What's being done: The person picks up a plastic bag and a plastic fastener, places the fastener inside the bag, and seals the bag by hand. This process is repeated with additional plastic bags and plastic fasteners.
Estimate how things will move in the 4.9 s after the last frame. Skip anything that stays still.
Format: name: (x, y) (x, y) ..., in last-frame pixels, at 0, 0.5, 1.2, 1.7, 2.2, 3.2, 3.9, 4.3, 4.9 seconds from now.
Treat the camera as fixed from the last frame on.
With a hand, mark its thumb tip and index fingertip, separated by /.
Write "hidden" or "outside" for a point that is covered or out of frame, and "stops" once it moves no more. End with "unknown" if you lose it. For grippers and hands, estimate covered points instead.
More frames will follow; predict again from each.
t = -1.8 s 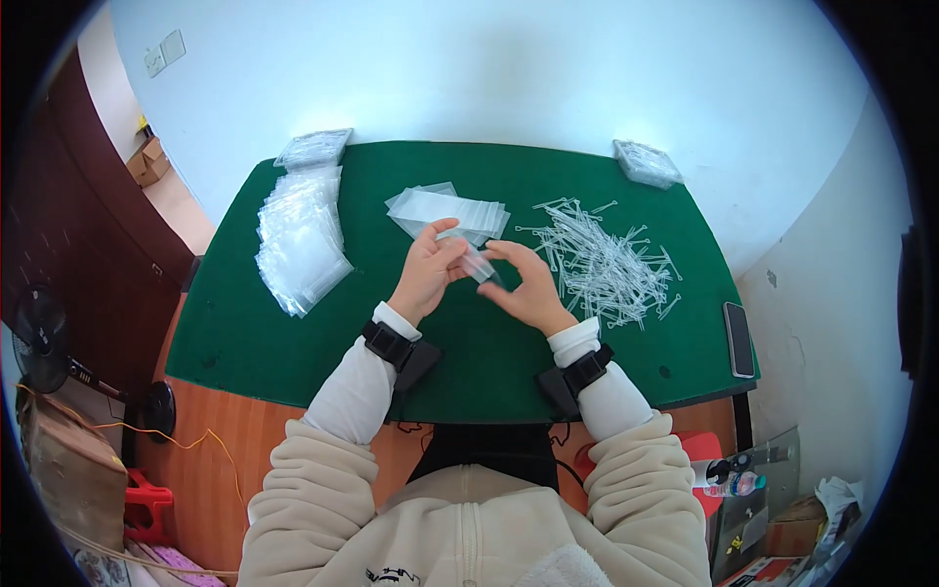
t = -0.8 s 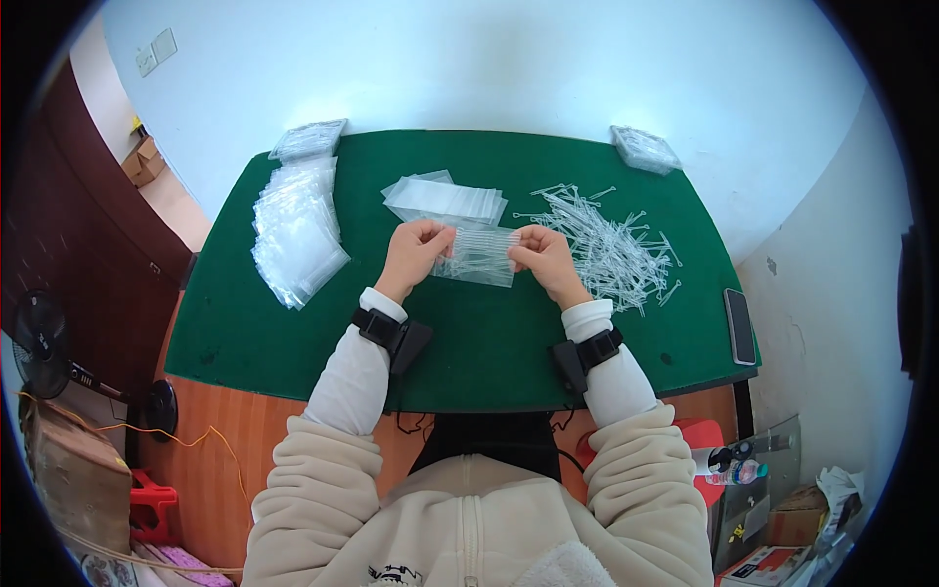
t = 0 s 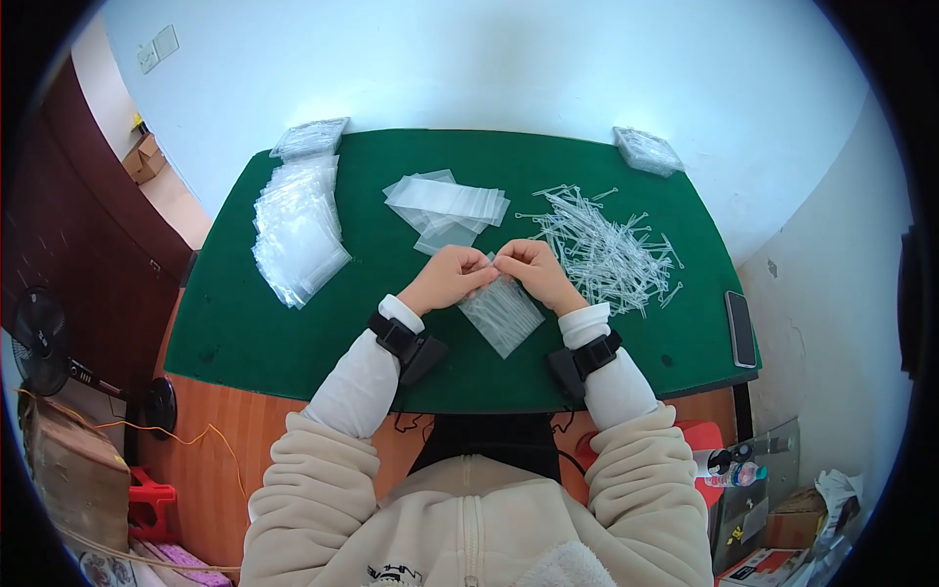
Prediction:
clear zip bag of fasteners: (499, 310) (507, 293) (508, 292) (496, 292) (479, 307) (414, 248) (452, 200) (503, 275) (506, 307)
left hand: (495, 271)/(486, 282) (485, 264)/(481, 265) (480, 258)/(477, 258) (465, 257)/(462, 259) (472, 274)/(467, 272) (383, 227)/(380, 227) (430, 208)/(426, 208) (476, 243)/(479, 254) (496, 269)/(493, 272)
right hand: (499, 261)/(497, 265) (507, 250)/(505, 251) (496, 259)/(498, 253) (512, 257)/(515, 257) (490, 268)/(492, 267) (370, 394)/(387, 371) (395, 387)/(408, 370) (536, 243)/(533, 241) (501, 261)/(502, 267)

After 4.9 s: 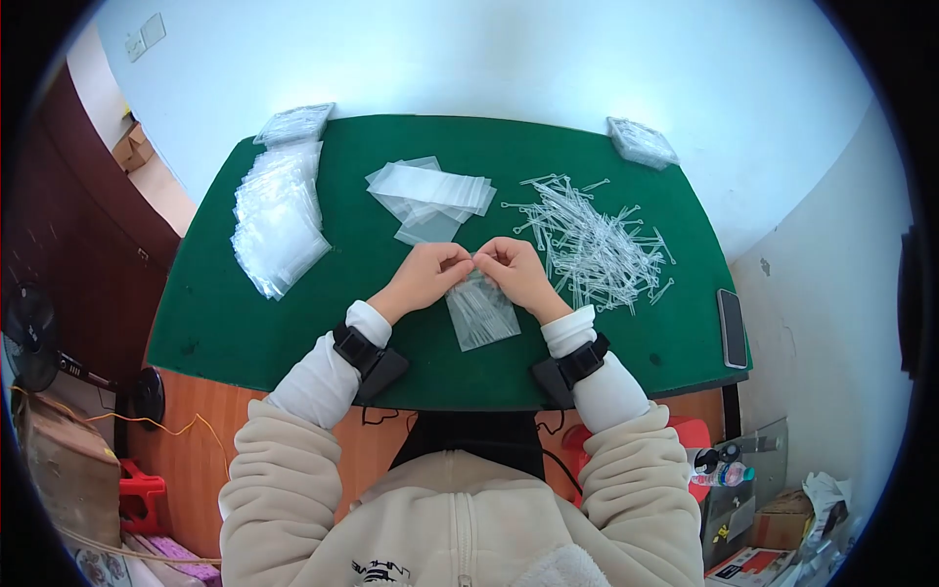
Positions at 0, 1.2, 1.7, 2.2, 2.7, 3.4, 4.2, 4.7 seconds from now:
clear zip bag of fasteners: (481, 308) (485, 314) (478, 309) (480, 307) (490, 288) (479, 311) (496, 261) (496, 256)
left hand: (470, 266)/(467, 269) (453, 292)/(464, 283) (453, 289)/(448, 296) (458, 277)/(456, 284) (451, 269)/(451, 280) (458, 277)/(455, 287) (469, 260)/(470, 263) (469, 256)/(485, 242)
right hand: (477, 258)/(477, 264) (467, 267)/(460, 272) (467, 268)/(465, 273) (466, 265)/(465, 271) (488, 244)/(486, 255) (464, 263)/(466, 273) (534, 226)/(535, 245) (533, 225)/(530, 243)

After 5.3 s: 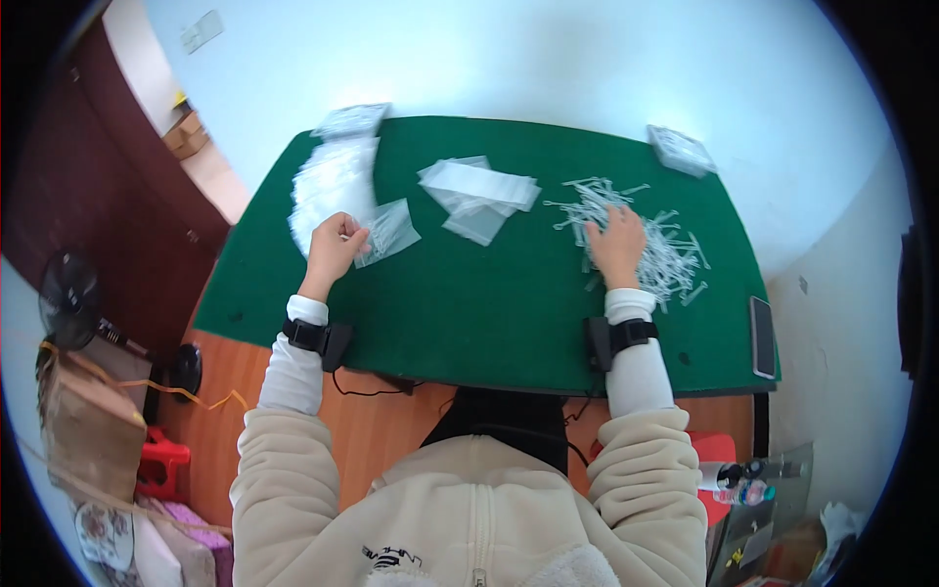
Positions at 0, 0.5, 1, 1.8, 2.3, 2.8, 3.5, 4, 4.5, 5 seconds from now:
clear zip bag of fasteners: (381, 232) (351, 240) (335, 237) stops
bunch of clear plastic fasteners: hidden (581, 238) (603, 246) (529, 237) (471, 209) (464, 217) (492, 241) (488, 243) (487, 243) (456, 212)
clear plastic fastener: hidden hidden hidden hidden (552, 227) (490, 240) hidden hidden hidden hidden
left hand: (367, 233)/(360, 237) (339, 256)/(316, 210) (353, 255)/(341, 189) (515, 244)/(529, 229) (475, 205)/(486, 210) (463, 207)/(477, 215) (496, 231)/(511, 244) (493, 235)/(505, 247) (493, 234)/(504, 248) (461, 206)/(476, 209)
right hand: (593, 223)/(611, 210) (580, 255)/(592, 233) (601, 242)/(599, 240) (540, 235)/(537, 230) (560, 230)/(564, 230) (504, 238)/(504, 235) (508, 230)/(513, 215) (502, 230)/(501, 211) (501, 231)/(501, 211) (537, 235)/(536, 233)

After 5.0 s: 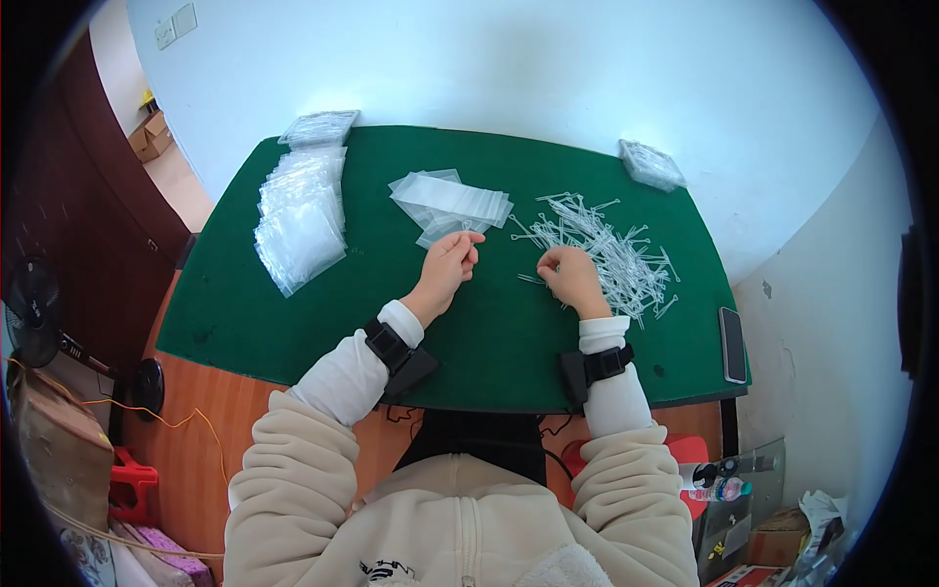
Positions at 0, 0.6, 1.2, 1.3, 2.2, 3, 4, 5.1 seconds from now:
bunch of clear plastic fasteners: (464, 242) (474, 249) (507, 272) (508, 274) (477, 252) (485, 253) (493, 256) (513, 272)
clear plastic fastener: (534, 279) (510, 277) hidden hidden hidden hidden hidden hidden
clear plastic fastener: hidden hidden hidden hidden (521, 239) (523, 267) (543, 272) (534, 298)
left hand: (470, 236)/(485, 240) (478, 241)/(490, 241) (512, 266)/(524, 275) (515, 268)/(527, 277) (482, 252)/(495, 256) (489, 248)/(502, 250) (501, 247)/(515, 252) (516, 268)/(527, 275)
right hand: (544, 268)/(542, 266) (524, 276)/(527, 276) (526, 264)/(527, 247) (527, 261)/(527, 239) (524, 254)/(526, 227) (533, 264)/(533, 265) (550, 246)/(553, 245) (531, 256)/(529, 254)

